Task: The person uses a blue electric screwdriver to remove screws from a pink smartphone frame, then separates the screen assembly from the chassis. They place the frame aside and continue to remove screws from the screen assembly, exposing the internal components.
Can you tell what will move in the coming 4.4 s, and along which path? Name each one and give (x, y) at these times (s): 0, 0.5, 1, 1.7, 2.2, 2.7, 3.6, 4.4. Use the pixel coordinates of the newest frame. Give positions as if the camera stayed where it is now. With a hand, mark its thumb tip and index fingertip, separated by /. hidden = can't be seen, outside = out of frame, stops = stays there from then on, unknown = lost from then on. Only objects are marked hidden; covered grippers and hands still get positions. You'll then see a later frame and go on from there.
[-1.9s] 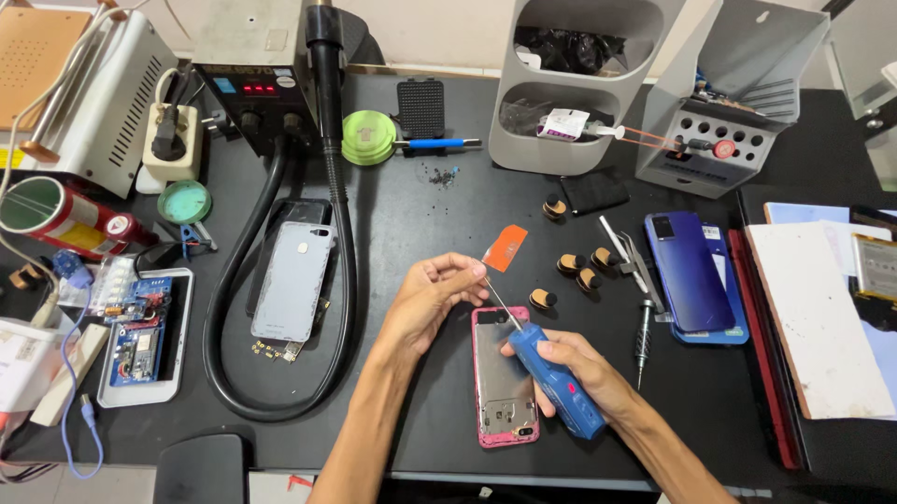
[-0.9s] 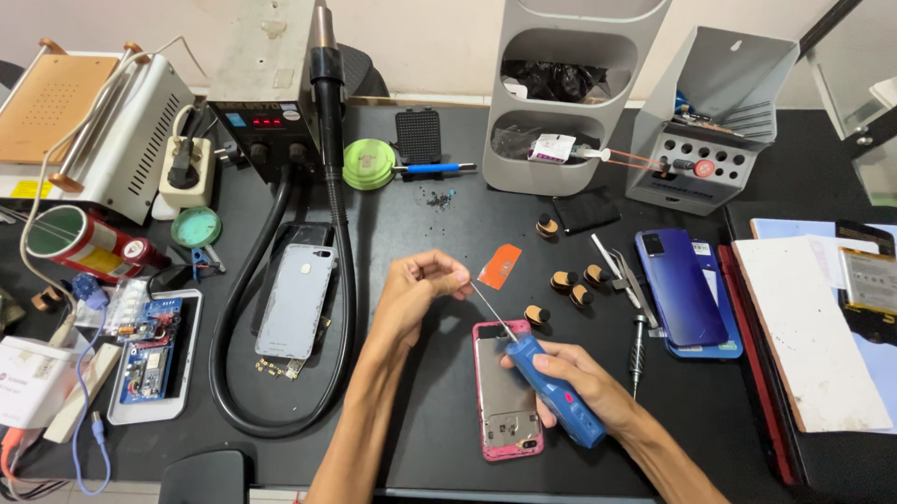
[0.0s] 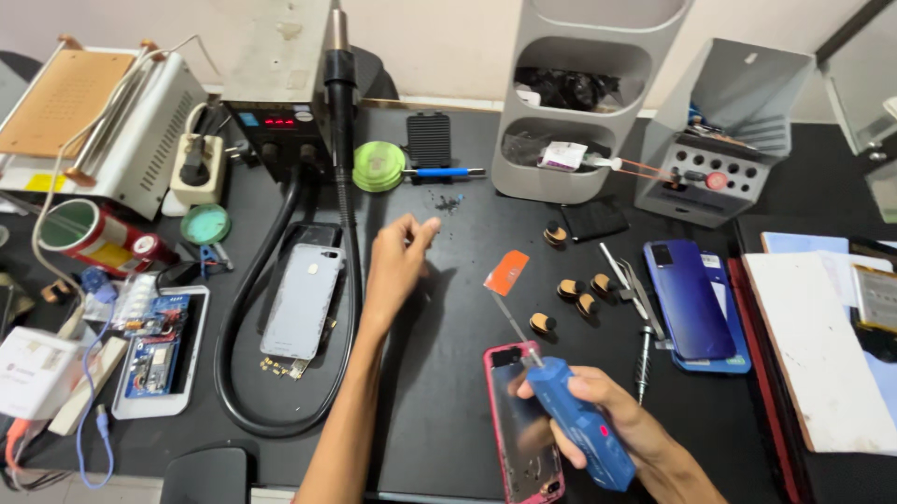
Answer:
blue electric screwdriver: (577, 420) (588, 389) (559, 389) (541, 400) (533, 403) stops
pink smartphone frame: (521, 423) (520, 371) (463, 299) (465, 303) (459, 304) stops
left hand: (435, 223)/(424, 248) (489, 324)/(558, 342) (431, 264)/(490, 289) (441, 271)/(490, 283) (431, 273)/(485, 285) stops
right hand: (574, 380)/(527, 394) (603, 340)/(541, 353) (533, 400)/(531, 375) (517, 417)/(526, 389) (509, 420)/(520, 392) (513, 419)/(522, 385) (511, 421)/(521, 386) (510, 425)/(521, 390)

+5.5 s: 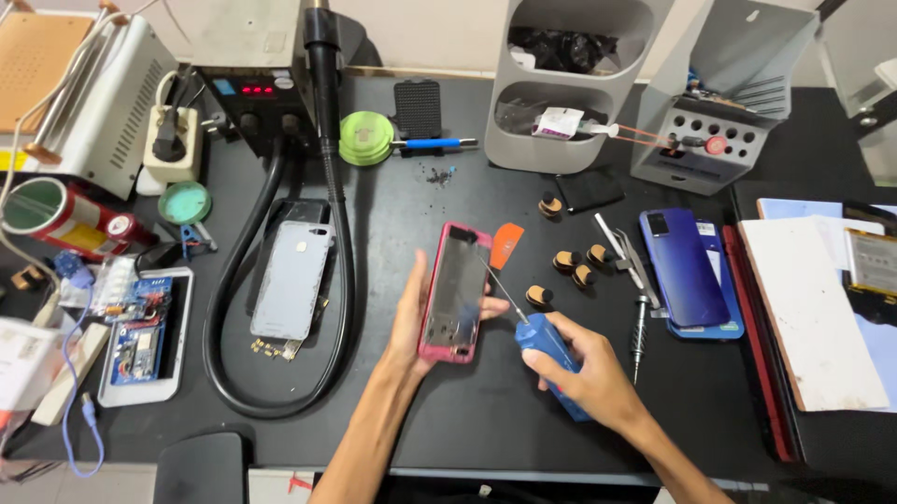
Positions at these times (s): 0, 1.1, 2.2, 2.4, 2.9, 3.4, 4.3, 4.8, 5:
blue electric screwdriver: (551, 361) (554, 402) (527, 412) (528, 411) (530, 432) (543, 420) (560, 329) (563, 384) (577, 352)
pink smartphone frame: (455, 293) (494, 404) (494, 404) (494, 404) (494, 404) (494, 404) (471, 272) (418, 238) (417, 238)
small black and tan clamp: (540, 297) (540, 297) (540, 297) (540, 297) (540, 297) (540, 297) (541, 316) (542, 326) (558, 277)
left hand: (418, 256)/(481, 270) (482, 315)/(482, 314) (450, 290)/(452, 289) (454, 282)/(456, 283) (359, 209)/(364, 214) (431, 186)/(410, 218) (452, 209)/(515, 225) (388, 204)/(445, 202) (387, 202)/(445, 205)
right hand: (526, 357)/(524, 337) (546, 389)/(506, 379) (506, 397)/(480, 382) (510, 395)/(483, 379) (502, 434)/(483, 410) (521, 415)/(499, 391) (535, 328)/(537, 284) (528, 398)/(534, 373) (544, 353)/(544, 334)

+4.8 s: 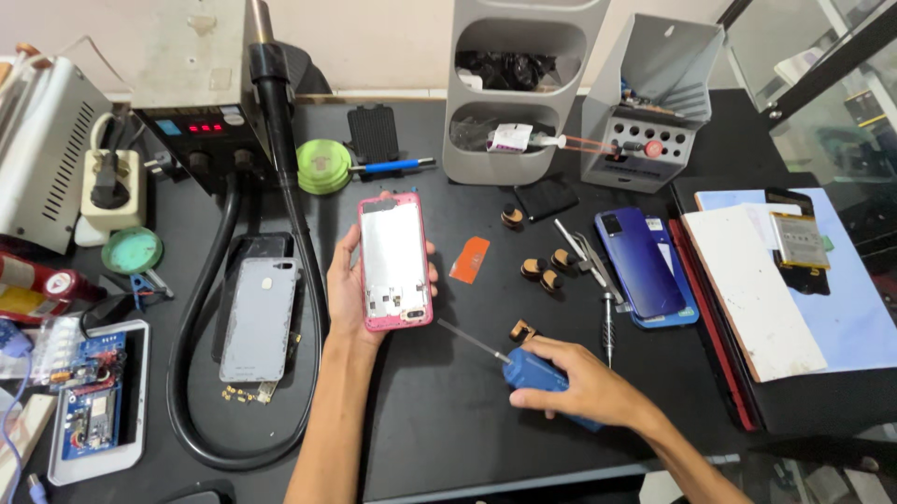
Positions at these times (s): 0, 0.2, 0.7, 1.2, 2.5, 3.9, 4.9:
blue electric screwdriver: (547, 384) (555, 351) (548, 339) (533, 363) (525, 364) (517, 377) (516, 381)
pink smartphone frame: (394, 262) (393, 261) (422, 268) (448, 276) (446, 277) (435, 273) (433, 272)
small black and tan clamp: (521, 332) (530, 283) (534, 254) stops
left hand: (355, 228)/(413, 220) (354, 226)/(413, 224) (393, 237)/(446, 233) (429, 245)/(470, 251) (427, 249)/(461, 244) (417, 243)/(452, 236) (411, 241)/(442, 224)
right hand: (515, 403)/(517, 378) (525, 356)/(522, 337) (518, 345)/(523, 326) (514, 381)/(519, 343) (503, 383)/(511, 352) (499, 398)/(501, 364) (497, 402)/(501, 368)

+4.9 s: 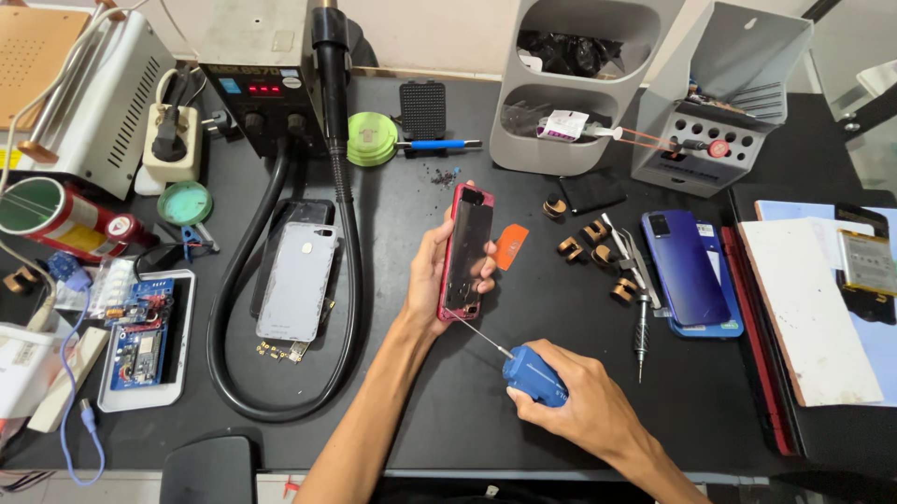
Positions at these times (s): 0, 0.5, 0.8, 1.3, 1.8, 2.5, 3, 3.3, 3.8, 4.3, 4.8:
pink smartphone frame: (467, 253) (468, 254) (469, 255) (458, 250) (468, 260) (478, 268) (480, 267) (479, 266) (474, 259) stops
left hand: (445, 223)/(477, 210) (442, 221)/(480, 213) (438, 220)/(496, 227) (423, 215)/(486, 219) (442, 219)/(501, 232) (458, 225)/(514, 241) (458, 224)/(512, 238) (457, 224)/(510, 238) (452, 222)/(500, 228) (452, 222)/(499, 224) (447, 220)/(494, 217)

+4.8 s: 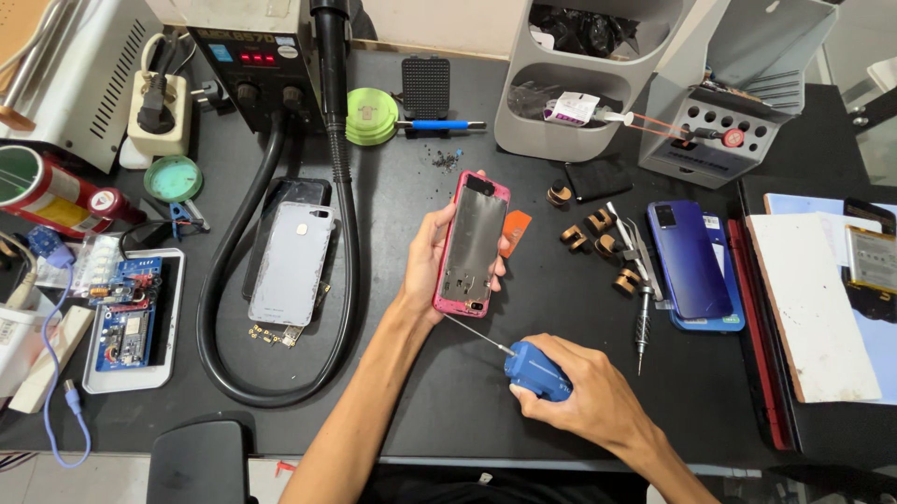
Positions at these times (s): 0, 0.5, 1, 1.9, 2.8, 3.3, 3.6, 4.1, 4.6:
blue electric screwdriver: (537, 371) (528, 368) (547, 362) (547, 365) (550, 364) (545, 367) (540, 368) (581, 366) (566, 365)
pink smartphone frame: (472, 244) (478, 246) (466, 242) (463, 242) (468, 243) (472, 248) (473, 252) (460, 263) (461, 303)
left hand: (448, 205)/(496, 203) (452, 206)/(507, 213) (435, 201)/(501, 210) (434, 200)/(487, 177) (440, 200)/(488, 172) (445, 202)/(502, 196) (447, 207)/(507, 211) (448, 224)/(467, 219) (454, 265)/(448, 260)
right hand: (520, 392)/(522, 352) (508, 390)/(511, 353) (530, 384)/(531, 345) (527, 387)/(531, 350) (533, 386)/(533, 347) (527, 389)/(531, 348) (524, 389)/(526, 350) (561, 372)/(558, 328) (546, 357)/(536, 326)

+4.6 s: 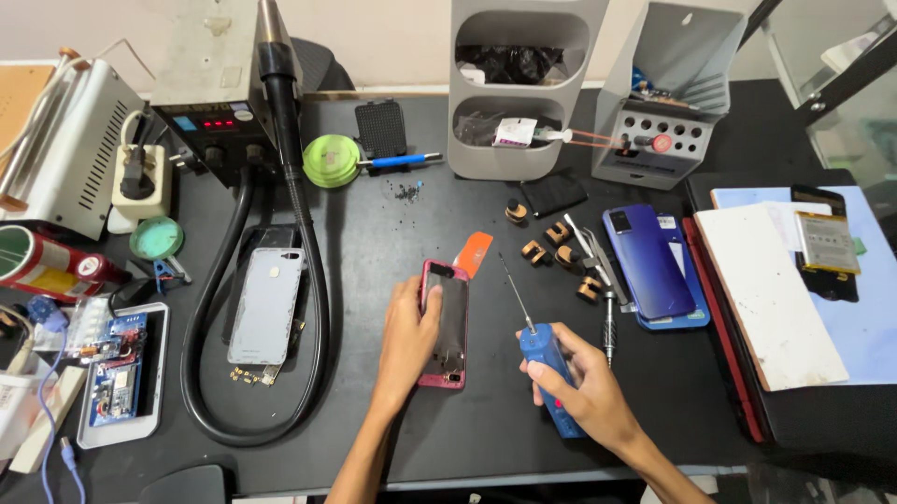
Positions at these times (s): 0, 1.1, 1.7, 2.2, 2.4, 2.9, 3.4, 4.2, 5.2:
blue electric screwdriver: (552, 377) (540, 395) (533, 401) (535, 410) (531, 409) (535, 402) (540, 382) (550, 387) (535, 389)
left hand: (435, 289)/(431, 285) (491, 313)/(493, 311) (459, 294)/(457, 297) (313, 242)/(321, 244) (410, 286)/(419, 294) (476, 297)/(472, 303) (456, 238)/(456, 240) (398, 212)/(390, 230) (403, 339)/(405, 317)
right hand: (531, 370)/(521, 341) (530, 368)/(495, 363) (511, 392)/(500, 375) (512, 403)/(507, 393) (509, 395)/(497, 382) (515, 381)/(496, 369) (525, 351)/(500, 350) (541, 350)/(512, 355) (525, 351)/(495, 345)

